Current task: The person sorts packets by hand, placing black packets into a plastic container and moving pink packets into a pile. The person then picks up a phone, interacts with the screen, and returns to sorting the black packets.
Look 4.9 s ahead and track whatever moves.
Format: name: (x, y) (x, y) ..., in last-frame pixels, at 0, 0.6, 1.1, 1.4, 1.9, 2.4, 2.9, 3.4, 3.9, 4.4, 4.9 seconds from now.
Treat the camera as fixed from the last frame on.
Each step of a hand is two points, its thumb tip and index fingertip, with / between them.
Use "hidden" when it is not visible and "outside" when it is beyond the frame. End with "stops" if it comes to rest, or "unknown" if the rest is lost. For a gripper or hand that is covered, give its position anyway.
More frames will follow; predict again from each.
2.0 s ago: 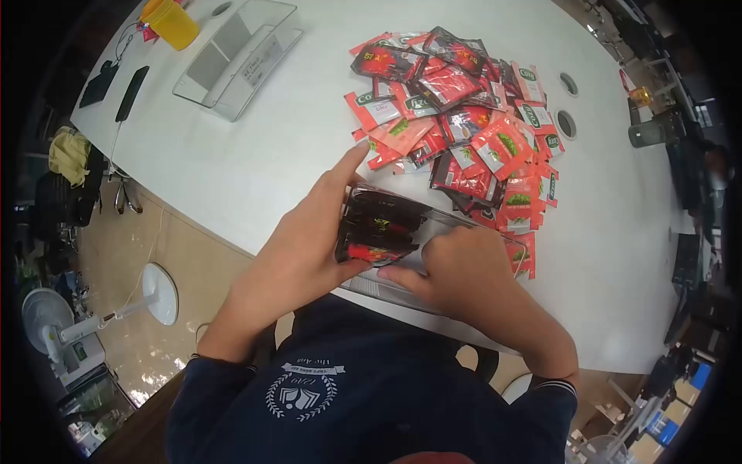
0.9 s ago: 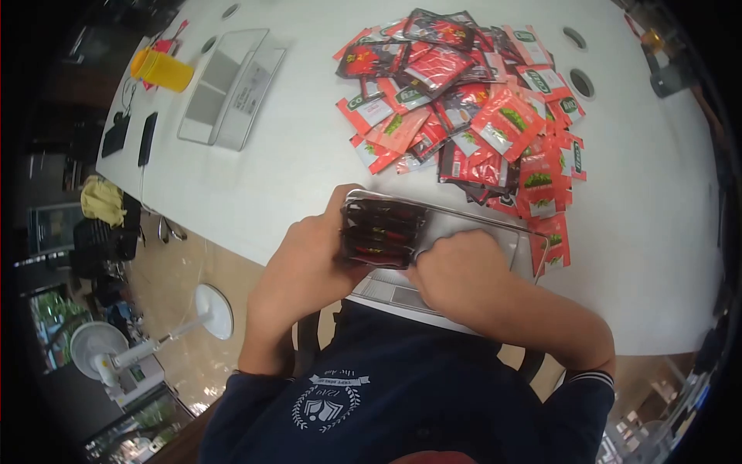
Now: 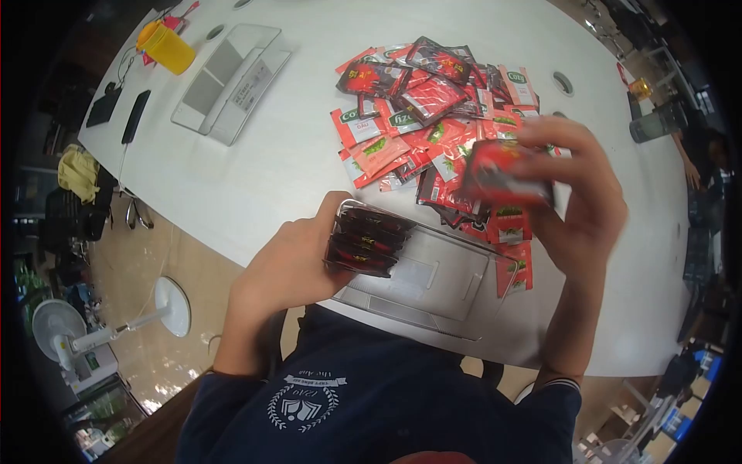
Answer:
clear plastic container: (408, 269) (416, 262) (424, 266) (420, 267) (422, 264) (423, 265) (422, 264) (444, 253) (456, 257) (458, 263) (459, 270)
black and red coffee packet: (508, 173) (494, 296) (541, 286) (513, 260) (433, 289) (455, 255) (450, 314) (408, 276) (402, 275) (399, 274) (409, 280)
left hand: (355, 265)/(352, 202) (354, 265)/(352, 206) (356, 267)/(351, 206) (359, 267)/(356, 205) (359, 268)/(355, 204) (360, 269)/(354, 205) (359, 268)/(355, 204) (381, 278)/(367, 197) (386, 284)/(378, 203) (391, 285)/(381, 210) (388, 321)/(378, 224)
right hand: (514, 192)/(517, 177) (514, 301)/(514, 300) (580, 353)/(566, 303) (514, 279)/(537, 216) (468, 295)/(457, 280) (481, 266)/(474, 252) (472, 311)/(474, 307) (422, 283)/(444, 279) (407, 299)/(453, 302) (409, 289)/(446, 284) (444, 289)/(451, 285)

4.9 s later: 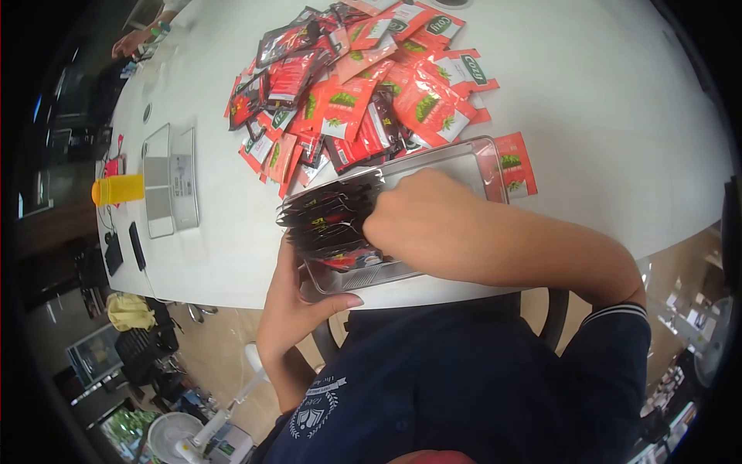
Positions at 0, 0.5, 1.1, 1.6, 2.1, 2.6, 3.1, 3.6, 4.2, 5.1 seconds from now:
black and red coffee packet: (362, 137) (362, 137) (362, 137) (360, 137) (381, 121) (381, 186) (378, 191) stops
black and red coffee packet: hidden hidden hidden hidden (357, 131) (357, 131) (357, 131) (357, 131) (357, 131) (292, 101)
left hand: (362, 304)/(309, 219) (355, 296)/(311, 225) (328, 314)/(283, 223) (294, 75)/(294, 60) (256, 120)/(260, 104) (372, 282)/(369, 266) (333, 280)/(326, 250) (290, 116)/(288, 96) (310, 133)/(313, 109) (274, 129)/(276, 114)
right hand: (394, 248)/(400, 239) (402, 246)/(401, 239) (421, 211)/(426, 208) (403, 128)/(374, 119) (414, 88)/(404, 70) (389, 169)/(398, 150) (384, 175)/(391, 147) (395, 128)/(367, 110) (389, 124)/(354, 120) (299, 77)/outside

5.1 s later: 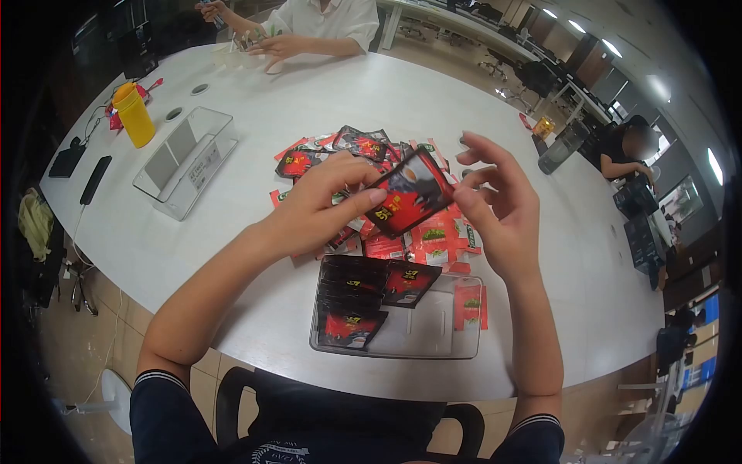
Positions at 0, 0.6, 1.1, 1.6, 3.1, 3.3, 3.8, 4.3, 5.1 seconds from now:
black and red coffee packet: (408, 193) (413, 197) (465, 267) (406, 286) (396, 279) (397, 280) (415, 292) (415, 292) hidden
black and red coffee packet: (357, 175) (357, 175) (357, 175) (357, 175) (357, 175) (354, 175) (364, 151) (457, 258) (405, 292)
left hand: (380, 199)/(376, 192) (380, 191)/(378, 186) (361, 174)/(382, 167) (355, 163)/(371, 161) (360, 170)/(370, 168) (349, 198)/(360, 167) (351, 140)/(352, 132) (434, 255)/(456, 197) (397, 282)/(408, 257)
right hand: (452, 187)/(465, 141) (429, 223)/(431, 191) (499, 252)/(500, 242) (430, 279)/(439, 272) (419, 277)/(395, 237) (415, 291)/(391, 233) (474, 208)/(481, 166) (486, 257)/(483, 247) (407, 302)/(422, 243)

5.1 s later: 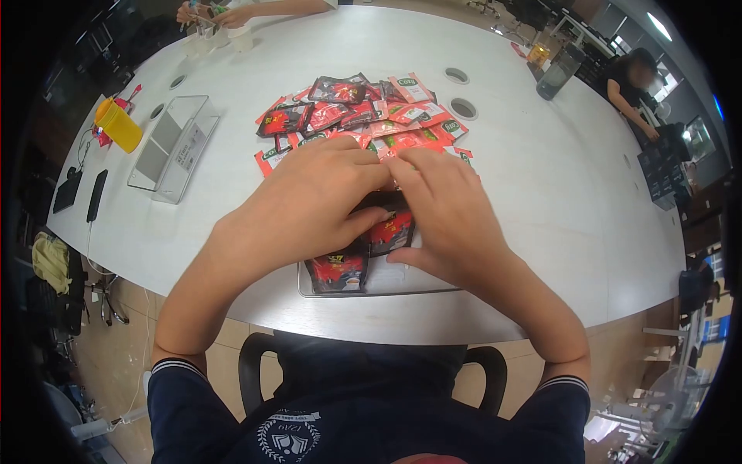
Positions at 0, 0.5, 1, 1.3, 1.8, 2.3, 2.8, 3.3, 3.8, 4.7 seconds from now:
black and red coffee packet: (284, 119) (284, 119) (284, 119) (284, 119) (284, 119) (285, 117) (288, 87) (434, 199) (392, 214) (391, 218)
left hand: (374, 214)/(382, 187) (370, 214)/(378, 187) (372, 216)/(370, 192) (368, 213)/(364, 193) (371, 218)/(370, 195) (284, 125)/(288, 91) (270, 87)/(283, 73) (393, 225)/(431, 190) (379, 241)/(406, 169) (336, 200)/(348, 111)
right hand: (394, 236)/(392, 169) (391, 232)/(401, 186) (396, 231)/(405, 186) (415, 244)/(431, 152) (403, 246)/(427, 151) (461, 199)/(464, 141) (478, 155)/(475, 124) (446, 182)/(436, 133) (405, 221)/(416, 200) (401, 232)/(414, 176)

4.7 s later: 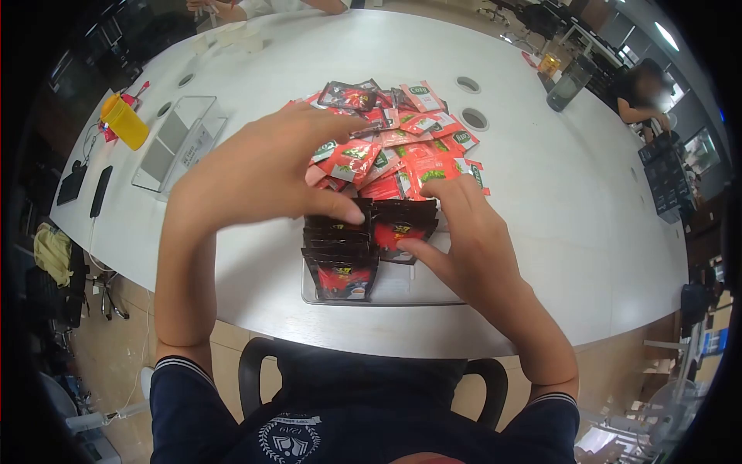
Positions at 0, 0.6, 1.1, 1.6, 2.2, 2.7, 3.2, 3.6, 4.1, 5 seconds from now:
black and red coffee packet: (348, 96) (352, 97) (430, 57) (401, 234) (398, 237) (398, 255) (398, 255) (398, 255) (398, 255) hidden
black and red coffee packet: (333, 123) (333, 123) (333, 123) (333, 123) (333, 123) (330, 126) (332, 124) (471, 176) (435, 236) (418, 224)
left hand: (346, 212)/(360, 120) (336, 100)/(338, 72) (412, 73)/(398, 60) (400, 259)/(426, 171) (381, 263)/(413, 178) (328, 143)/(326, 118) (322, 125)/(327, 110) (445, 213)/(457, 173) (380, 203)/(409, 126) (409, 238)/(417, 207)
right hand: (409, 246)/(426, 190) (458, 180)/(481, 151) (482, 135)/(491, 104) (416, 250)/(417, 232) (401, 254)/(405, 190) (444, 210)/(468, 163) (469, 180)/(487, 157) (471, 203)/(474, 164) (453, 251)/(453, 223) (437, 281)/(442, 212)

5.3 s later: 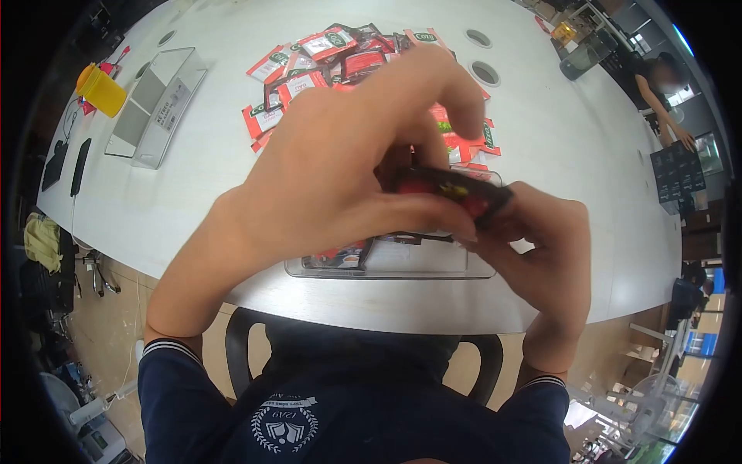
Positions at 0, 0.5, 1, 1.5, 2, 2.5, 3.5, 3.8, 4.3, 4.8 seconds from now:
black and red coffee packet: (452, 195) (411, 223) (400, 234) (397, 211) (401, 226) (411, 240) hidden hidden hidden hidden
black and red coffee packet: (364, 63) (364, 63) (364, 63) (364, 63) (364, 63) (375, 30) (413, 237) (408, 241) (437, 240) (447, 235)
left hand: (446, 240)/(446, 160) (421, 175)/(429, 133) (396, 99)/(392, 91) (376, 71)/(377, 82) (330, 71)/(328, 56) (362, 19)/(363, 15) (402, 81)/(415, 63) (391, 208)/(431, 116) (413, 278)/(487, 122) (405, 292)/(499, 138)
right hand: (463, 236)/(465, 205) (439, 242)/(449, 226) (414, 252)/(374, 147) (410, 222)/(378, 140) (403, 244)/(382, 142) (501, 133)/(521, 98) (429, 249)/(440, 203) (422, 249)/(428, 207) (431, 246)/(452, 153) (427, 220)/(440, 153)

